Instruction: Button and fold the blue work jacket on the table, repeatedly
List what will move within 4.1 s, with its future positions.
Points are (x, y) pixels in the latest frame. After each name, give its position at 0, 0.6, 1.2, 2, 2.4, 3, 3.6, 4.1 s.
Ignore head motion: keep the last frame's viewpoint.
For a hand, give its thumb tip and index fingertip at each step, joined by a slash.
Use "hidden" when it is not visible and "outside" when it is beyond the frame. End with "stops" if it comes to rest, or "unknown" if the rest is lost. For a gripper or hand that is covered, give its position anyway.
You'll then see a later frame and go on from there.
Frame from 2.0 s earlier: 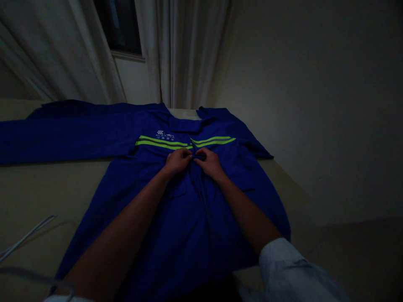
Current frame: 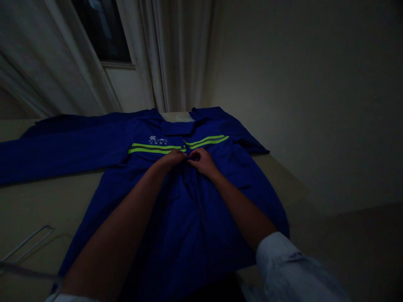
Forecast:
left hand: (189, 155)/(185, 159) (183, 181)/(185, 180) (185, 184)/(189, 182) (190, 179)/(192, 180) (190, 178)/(191, 179) (192, 176)/(190, 177) (189, 174)/(190, 170) (192, 172)/(190, 169)
right hand: (187, 162)/(189, 157) (187, 158)/(187, 155) (195, 178)/(193, 178) (195, 178)/(194, 177) (196, 176)/(196, 180) (193, 180)/(194, 178) stops

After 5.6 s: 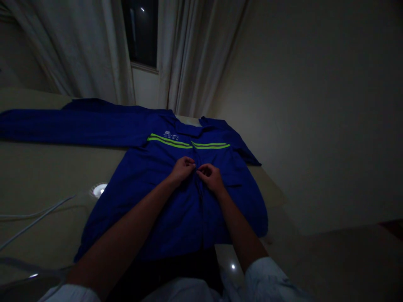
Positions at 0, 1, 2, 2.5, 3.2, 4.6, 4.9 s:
left hand: (196, 165)/(193, 163) (198, 168)/(194, 163) (190, 197)/(198, 188) (201, 197)/(202, 198) (204, 196)/(204, 197) (204, 195)/(204, 190) (203, 197)/(202, 190)
right hand: (196, 172)/(198, 171) (196, 173)/(197, 168) (205, 206)/(201, 202) (211, 197)/(210, 196) (210, 197)/(209, 198) (206, 197)/(206, 197) (206, 199)/(203, 197)

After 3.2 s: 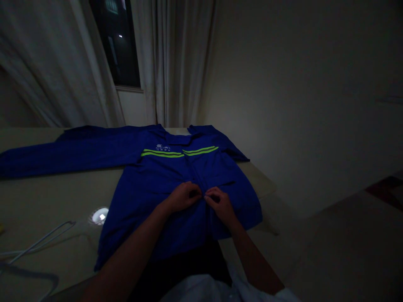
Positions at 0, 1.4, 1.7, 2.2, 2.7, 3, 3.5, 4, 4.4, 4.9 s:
left hand: (199, 197)/(200, 198) (199, 196)/(199, 192) (199, 198)/(197, 192) (199, 196)/(198, 192) (197, 193)/(199, 188) (197, 194)/(197, 190) (198, 193)/(193, 189) (198, 193)/(193, 187) (197, 194)/(193, 188) (196, 194)/(196, 188)
right hand: (205, 197)/(205, 198) (201, 197)/(201, 198) (201, 199)/(199, 198) (203, 200)/(199, 199) (203, 196)/(200, 197) (202, 197)/(200, 197) (199, 199)/(201, 194) (200, 200)/(198, 196) (200, 201)/(195, 195) (200, 202)/(197, 198)

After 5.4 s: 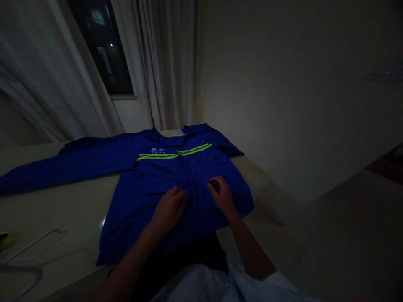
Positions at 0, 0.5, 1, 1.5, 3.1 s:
left hand: (182, 198)/(186, 194) (167, 238)/(158, 217) (119, 169)/(117, 169) (76, 149)/(78, 148) (140, 167)/(138, 162)
right hand: (209, 184)/(209, 183) (185, 215)/(187, 197) (173, 169)/(173, 159) (174, 164)/(174, 160) (222, 131)/(226, 123)

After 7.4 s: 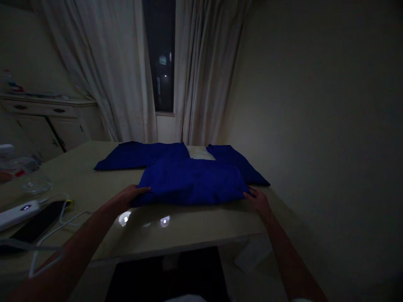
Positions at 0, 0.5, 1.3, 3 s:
blue work jacket: (192, 181) (183, 224) (238, 164) (241, 170)
blue work jacket: (140, 154) (140, 154) (140, 154) (174, 209)
left hand: (154, 190)/(149, 192) (130, 196)/(137, 208) (233, 209)/(234, 205) (117, 193)/(129, 198)
right hand: (244, 193)/(247, 187) (244, 217)/(244, 206) (216, 155)/(222, 155) (269, 215)/(250, 202)

